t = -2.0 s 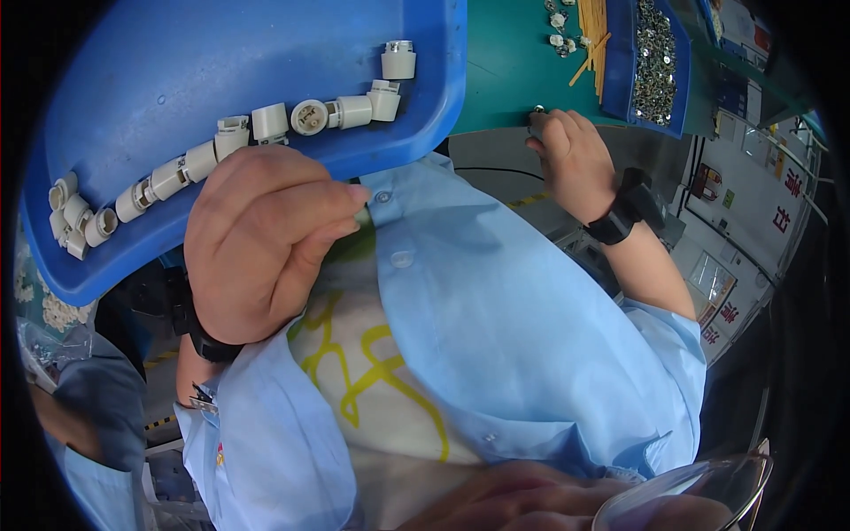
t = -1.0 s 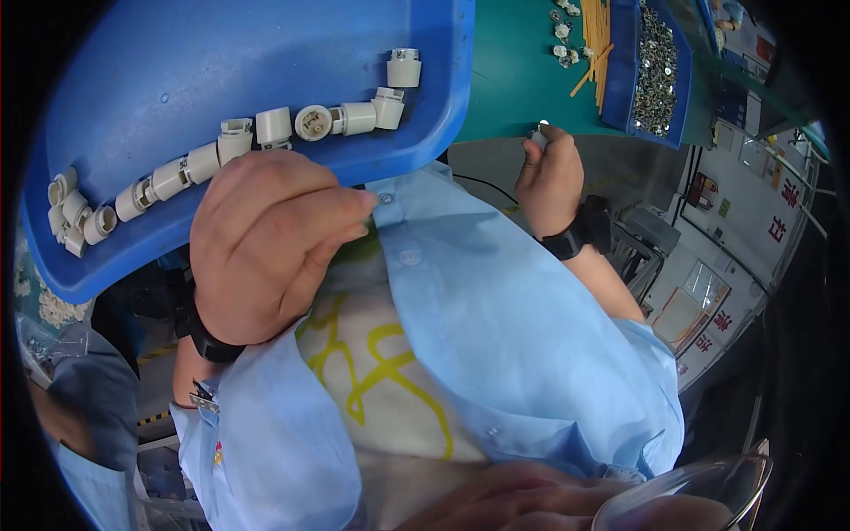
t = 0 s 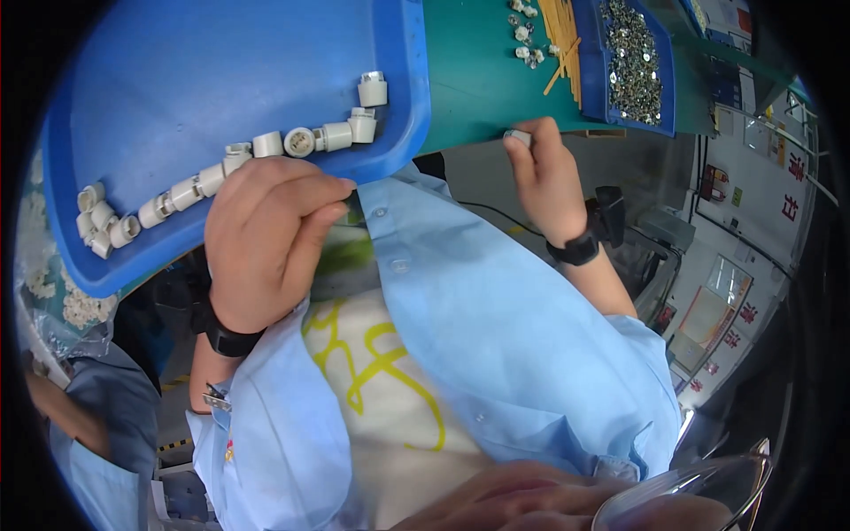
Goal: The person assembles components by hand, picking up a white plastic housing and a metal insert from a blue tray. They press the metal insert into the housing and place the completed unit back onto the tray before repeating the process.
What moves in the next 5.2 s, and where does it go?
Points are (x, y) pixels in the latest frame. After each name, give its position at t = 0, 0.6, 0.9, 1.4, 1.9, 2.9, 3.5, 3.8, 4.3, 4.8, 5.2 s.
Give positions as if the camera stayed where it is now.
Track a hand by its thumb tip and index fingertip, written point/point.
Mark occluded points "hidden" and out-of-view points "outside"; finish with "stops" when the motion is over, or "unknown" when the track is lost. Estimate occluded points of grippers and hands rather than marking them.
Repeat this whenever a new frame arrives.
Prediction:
white housing with metal insert: (518, 138) (498, 187) (467, 198) hidden hidden hidden hidden hidden hidden hidden hidden
white plastic housing: (267, 146) (267, 146) (267, 146) (267, 146) (267, 146) (267, 146) hidden hidden hidden (205, 114) (216, 102)
left hand: (338, 209)/(339, 189) (386, 186)/(383, 168) (374, 190)/(368, 165) (282, 136)/(263, 111) (254, 135)/(241, 116) (247, 123)/(242, 113) (293, 133)/(279, 122) (285, 125)/(272, 117) (288, 137)/(274, 95) (230, 114)/(209, 64) (238, 108)/(221, 64)
right hand: (510, 147)/(519, 130) (451, 205)/(446, 120) (425, 233)/(421, 132) outside unknown

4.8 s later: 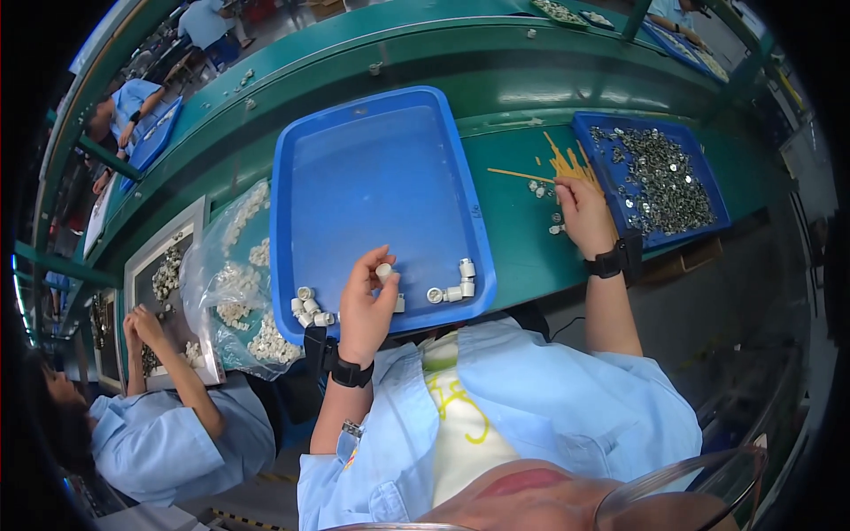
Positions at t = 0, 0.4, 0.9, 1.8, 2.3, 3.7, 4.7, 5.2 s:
white plastic housing: (385, 272) (390, 267) (394, 271) (396, 297) (393, 305) (402, 309) (378, 284) (394, 293)
left hand: (396, 276)/(385, 249) (401, 273)/(391, 250) (410, 276)/(408, 255) (425, 298)/(414, 275) (425, 310)/(414, 283) (429, 309)/(421, 279) (353, 264)/(383, 258) (367, 283)/(401, 276)
right hand: (561, 188)/(560, 178) (573, 178)/(565, 169) (488, 209)/(473, 207) (438, 292)/(421, 268) (443, 295)/(432, 283) (441, 300)/(433, 280) (444, 282)/(435, 270) (426, 305)/(416, 283)

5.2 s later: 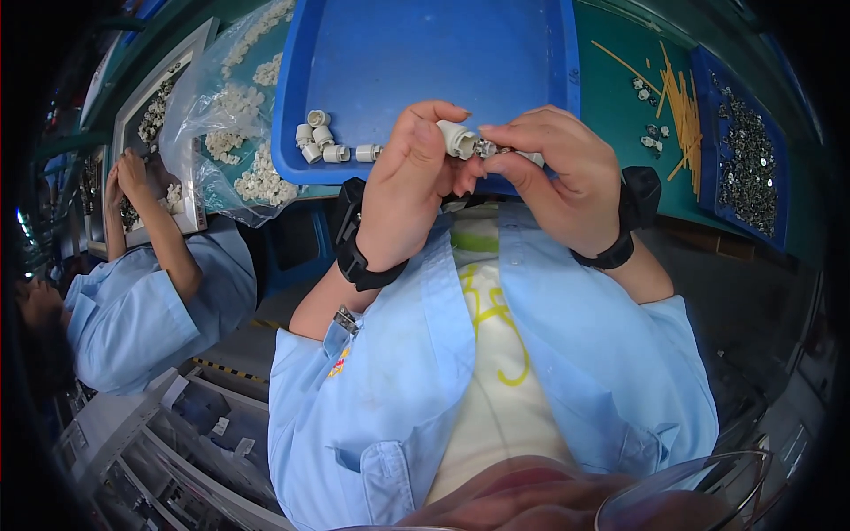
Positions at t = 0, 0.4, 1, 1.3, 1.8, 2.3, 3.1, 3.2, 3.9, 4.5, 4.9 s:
white plastic housing: (456, 138) (465, 145) (467, 153) (469, 157) (471, 161) (475, 163) (476, 171) (476, 171) (484, 186) (487, 198) (478, 174)
small metal insert: (486, 147) (490, 149) (495, 156) (496, 161) (498, 164) (500, 167) (499, 172) (499, 174) (504, 190) (509, 201) (498, 168)
left hand: (416, 114)/(462, 118) (457, 141)/(469, 123) (466, 160)/(467, 134) (469, 164)/(466, 139) (471, 169)/(470, 141) (482, 174)/(475, 147) (490, 187)/(470, 160) (491, 186)/(470, 160) (500, 205)/(480, 172) (505, 223)/(481, 182) (498, 212)/(465, 159)
right hand: (493, 167)/(490, 134) (493, 164)/(495, 130) (499, 176)/(501, 142) (503, 179)/(511, 149) (503, 180)/(513, 155) (511, 185)/(518, 162) (511, 185)/(512, 165) (510, 187)/(510, 168) (513, 201)/(507, 177) (513, 192)/(514, 182) (519, 164)/(495, 154)

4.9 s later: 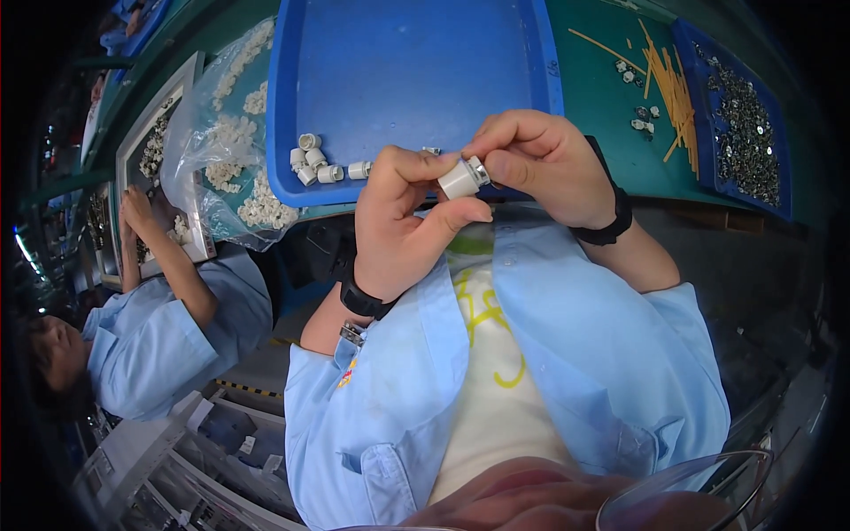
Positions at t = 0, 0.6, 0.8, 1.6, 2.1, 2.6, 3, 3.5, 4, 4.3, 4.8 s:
white plastic housing: (460, 179) (461, 171) (477, 171) outside outside outside outside hidden hidden hidden hidden
white plastic housing: (430, 153) (430, 153) (430, 153) (430, 153) hidden hidden hidden (420, 126) (464, 160) (454, 165) (444, 161)
small metal insert: (478, 171) (484, 177) (493, 186) hidden hidden hidden hidden hidden hidden hidden hidden
small metal insert: hidden hidden hidden hidden hidden hidden hidden (622, 73) (551, 123) (494, 158) (480, 155)
left hand: (484, 214)/(446, 166) (466, 194)/(452, 154) (472, 188)/(467, 156) (433, 135)/(427, 130) (456, 167)/(448, 156) (453, 167)/(449, 154) (457, 162)/(452, 150) (438, 131)/(442, 109) (492, 160)/(492, 136) (497, 170)/(494, 136) (481, 168)/(469, 127)
right hand: (498, 164)/(474, 157) (486, 215)/(470, 151) (496, 214)/(477, 150) outside outside outside (608, 28)/(598, 9) (626, 85)/(633, 70) (566, 134)/(563, 112) (519, 163)/(510, 146) (508, 171)/(506, 154)

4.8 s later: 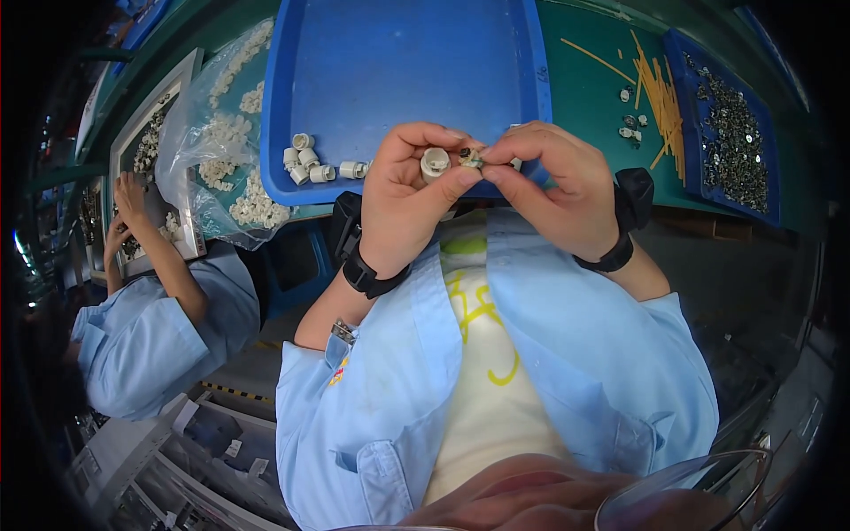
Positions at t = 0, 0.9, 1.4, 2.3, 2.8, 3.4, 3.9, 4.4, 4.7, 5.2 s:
white plastic housing: (436, 162) (433, 169) (424, 182) (439, 167) (449, 157) (457, 167) (461, 181) (459, 182) stops
small metal insert: (470, 158) (468, 163) (467, 168) (474, 162) (500, 141) (499, 159) (486, 179) (483, 180) stops
left hand: (471, 171)/(460, 130) (466, 178)/(453, 151) (468, 186)/(448, 172) (472, 181)/(447, 126) (464, 176)/(455, 130) (461, 190)/(457, 147) (469, 206)/(459, 160) unknown
right hand: (496, 174)/(496, 157) (491, 178)/(486, 159) (482, 180)/(481, 159) (489, 175)/(473, 146) (520, 144)/(495, 123) (509, 172)/(498, 141) (500, 196)/(488, 165) (496, 198)/(487, 170) (499, 200)/(494, 174) (499, 203)/(496, 177)

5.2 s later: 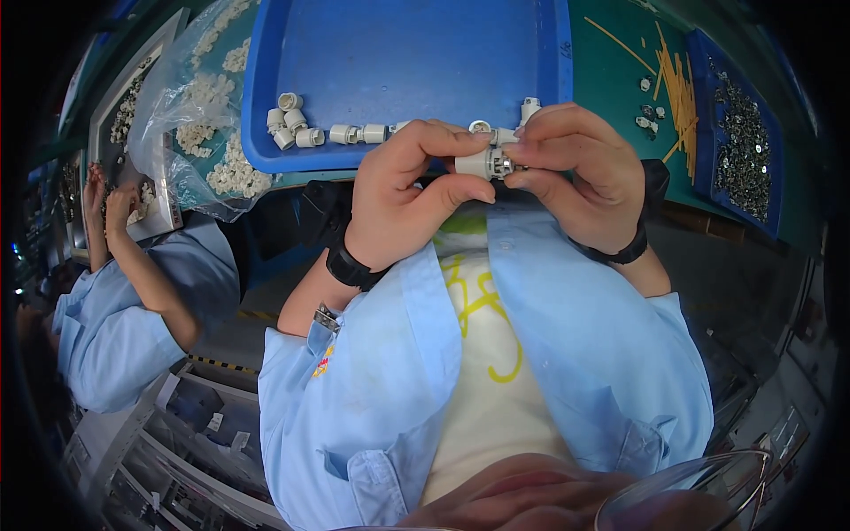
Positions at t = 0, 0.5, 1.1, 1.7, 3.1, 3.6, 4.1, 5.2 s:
white plastic housing: (473, 165) (478, 173) (476, 182) (473, 184) (485, 188) (493, 210) (498, 175) (497, 197)
small metal insert: (501, 163) (505, 172) (503, 181) (499, 185) (506, 196) (505, 215) (521, 177) (515, 210)
left hand: (484, 197)/(474, 145) (493, 202)/(476, 157) (495, 216)/(477, 166) (491, 214)/(473, 165) (489, 207)/(486, 167) (495, 237)/(491, 203) (510, 215)/(491, 168) (500, 219)/(481, 78)
right hand: (515, 184)/(517, 155) (516, 195)/(520, 167) (515, 203)/(521, 180) (513, 205)/(520, 183) (521, 206)/(518, 182) (512, 229)/(517, 196) (535, 181)/(485, 131) (514, 231)/(477, 163)

